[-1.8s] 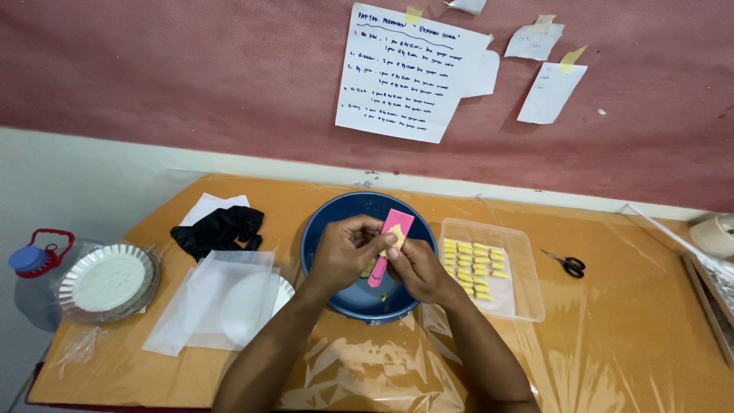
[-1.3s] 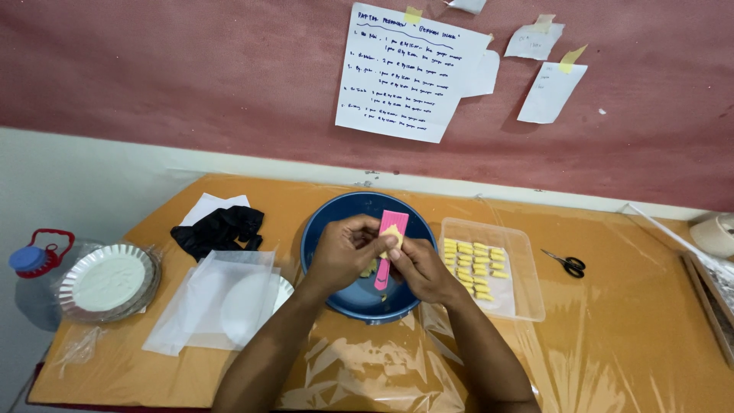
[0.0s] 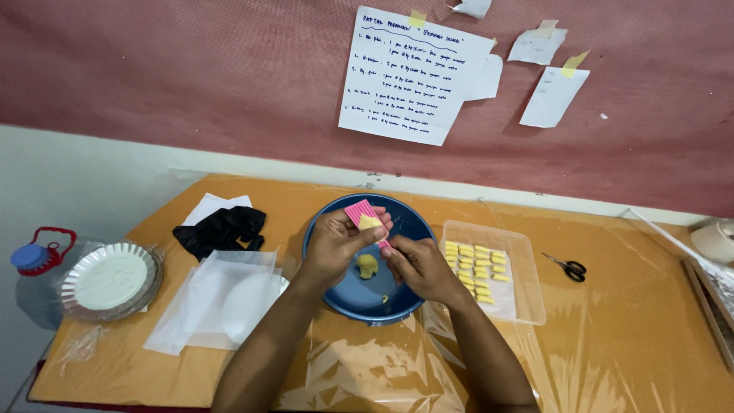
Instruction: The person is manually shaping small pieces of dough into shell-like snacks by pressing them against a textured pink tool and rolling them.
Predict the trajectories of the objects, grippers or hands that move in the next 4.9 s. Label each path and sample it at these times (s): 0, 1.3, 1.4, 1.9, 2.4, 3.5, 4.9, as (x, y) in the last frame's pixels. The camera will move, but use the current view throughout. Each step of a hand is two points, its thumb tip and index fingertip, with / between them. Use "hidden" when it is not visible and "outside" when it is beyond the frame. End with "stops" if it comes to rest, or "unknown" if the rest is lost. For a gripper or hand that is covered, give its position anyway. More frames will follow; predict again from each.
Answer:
yellow dough piece: (369, 224) (371, 234) (371, 234) (370, 234) (380, 213) (374, 210) (362, 210)
left hand: (389, 231)/(385, 210) (379, 224)/(377, 205) (378, 222)/(377, 206) (373, 221)/(366, 208) (389, 236)/(383, 215) (382, 226)/(380, 220) (378, 219)/(377, 207)
right hand: (384, 248)/(386, 267) (382, 250)/(384, 268) (382, 253)/(383, 270) (383, 250)/(383, 268) (392, 243)/(392, 264) (382, 239)/(387, 262) (372, 239)/(377, 256)

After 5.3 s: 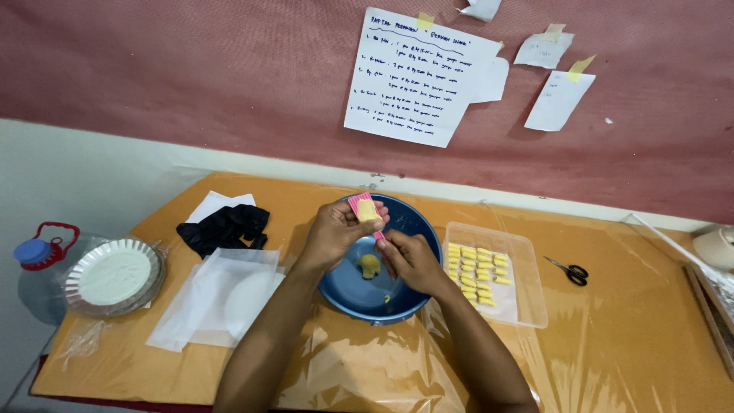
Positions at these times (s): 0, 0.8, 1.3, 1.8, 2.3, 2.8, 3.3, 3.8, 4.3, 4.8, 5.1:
pink ridged paddle: (372, 221) (372, 227) (372, 227) (371, 231) (373, 229) (373, 229) (373, 231) (384, 222) (379, 221) (394, 250) (392, 250)
yellow dough piece: (367, 212) (369, 220) (371, 223) (369, 227) (372, 227) (373, 225) (372, 227) (381, 211) (386, 214) (402, 252) (400, 251)
left hand: (387, 225)/(383, 204) (388, 229)/(387, 210) (388, 229)/(384, 204) (382, 223)/(381, 208) (380, 218)/(375, 201) (379, 217)/(375, 198) (376, 215)/(374, 201) (357, 200)/(380, 206) (369, 228)/(378, 239) (381, 258)/(388, 274) (382, 258)/(379, 277)
right hand: (379, 242)/(382, 260) (382, 248)/(384, 267) (382, 249)/(384, 269) (379, 250)/(382, 268) (384, 246)/(384, 262) (385, 246)/(386, 264) (384, 245)/(386, 265) (390, 242)/(388, 258) (424, 224)/(416, 223) (421, 257)/(415, 225) (421, 251)/(414, 275)

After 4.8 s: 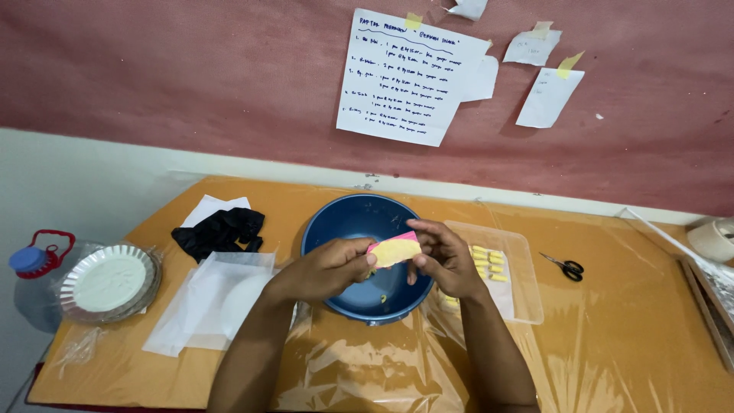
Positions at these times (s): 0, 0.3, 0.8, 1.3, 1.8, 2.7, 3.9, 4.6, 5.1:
pink ridged paddle: (388, 249) (386, 249) (390, 249) (392, 250) (393, 250) (400, 249) (391, 210) (394, 211) (407, 209)
yellow dough piece: (396, 251) (394, 250) (398, 251) (399, 254) (397, 255) (405, 252) (397, 210) (398, 211) (415, 206)
left hand: (374, 257)/(382, 273) (375, 257)/(373, 277) (381, 256)/(373, 277) (380, 255)/(375, 280) (382, 256)/(371, 278) (394, 250)/(388, 274) (396, 215)/(383, 225) (399, 226)/(392, 218) (392, 228)/(396, 212)
right hand: (415, 256)/(408, 224) (414, 249)/(408, 274) (418, 248)/(401, 262) (417, 247)/(399, 260) (416, 237)/(407, 262) (418, 235)/(416, 261) (414, 206)/(401, 221) (411, 198)/(409, 218) (429, 189)/(423, 220)

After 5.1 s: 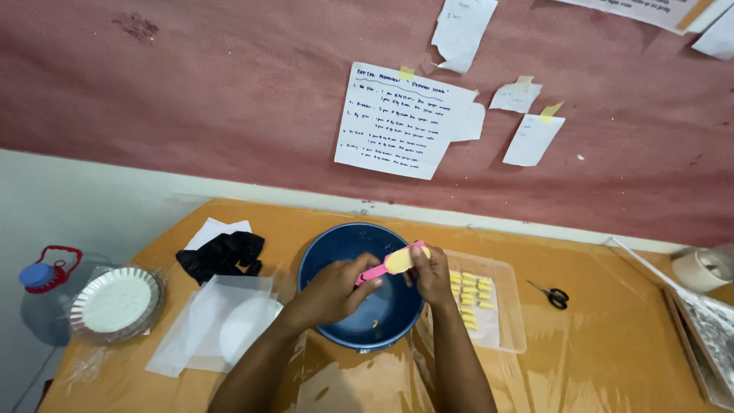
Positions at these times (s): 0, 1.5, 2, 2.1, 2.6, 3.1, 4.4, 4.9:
pink ridged paddle: (392, 263) (401, 269) (391, 250) (392, 251) (390, 247) (395, 260) stops
yellow dough piece: (400, 260) (412, 268) (400, 247) (400, 247) (397, 245) (404, 258) (401, 260) (397, 260)
left hand: (375, 283)/(381, 268) (377, 285)/(373, 296) (369, 271)/(370, 282) (372, 273)/(371, 280) (372, 269)/(374, 278) (373, 277)/(372, 287) stops
right hand: (416, 244)/(408, 271) (389, 269)/(393, 287) (428, 250)/(432, 224) (414, 257)/(428, 221) (389, 263)/(418, 221) (440, 247)/(412, 225) (425, 248)/(394, 229) (410, 257)/(387, 231)

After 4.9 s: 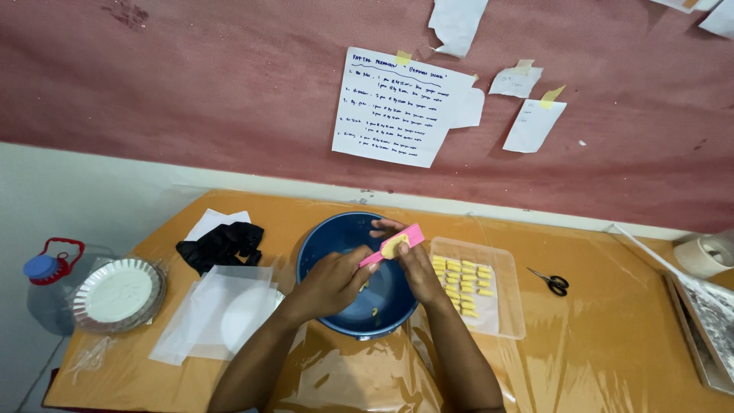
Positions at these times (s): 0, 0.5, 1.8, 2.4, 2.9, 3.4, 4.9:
pink ridged paddle: (393, 245) (392, 246) (391, 244) (381, 231) (381, 232) (366, 229) (368, 228)
yellow dough piece: (393, 247) (392, 247) (387, 246) (380, 240) (376, 246) (481, 271) (484, 297)
left hand: (372, 267)/(371, 274) (371, 266)/(372, 273) (371, 270)/(372, 269) (365, 258)/(369, 255) (366, 264)/(366, 251) (352, 261)/(356, 252) (350, 257)/(357, 254)
right hand: (405, 242)/(382, 219) (408, 240)/(379, 222) (387, 249)/(365, 228) (391, 245)/(395, 233) (378, 250)/(380, 240) (471, 265)/(471, 255) (489, 303)/(490, 290)

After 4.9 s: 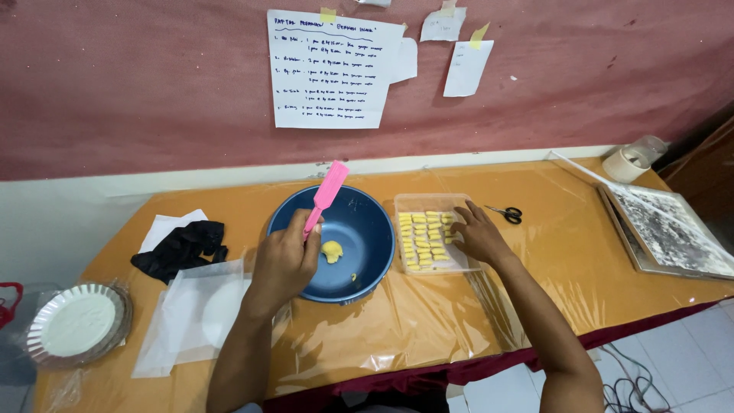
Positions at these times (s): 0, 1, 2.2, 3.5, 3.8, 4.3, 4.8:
pink ridged paddle: (327, 195) (297, 184) (284, 206) (291, 192) (281, 192) (247, 187) (276, 190)
yellow dough lump: (331, 250) (331, 250) (330, 214) (319, 221) (315, 222) (295, 216) (311, 218)
small yellow dough scrap: hidden hidden hidden hidden (342, 223) (369, 197) (334, 220)
left hand: (315, 227)/(321, 223) (295, 217)/(301, 204) (343, 232)/(318, 216) (333, 233)/(302, 223) (326, 231)/(295, 222) (303, 222)/(274, 216) (325, 226)/(293, 220)
right hand: (455, 245)/(454, 233) (428, 226)/(427, 220) (335, 219)/(341, 204) (334, 227)/(334, 223) (337, 226)/(339, 223) (363, 205)/(368, 198) (333, 227)/(332, 213)

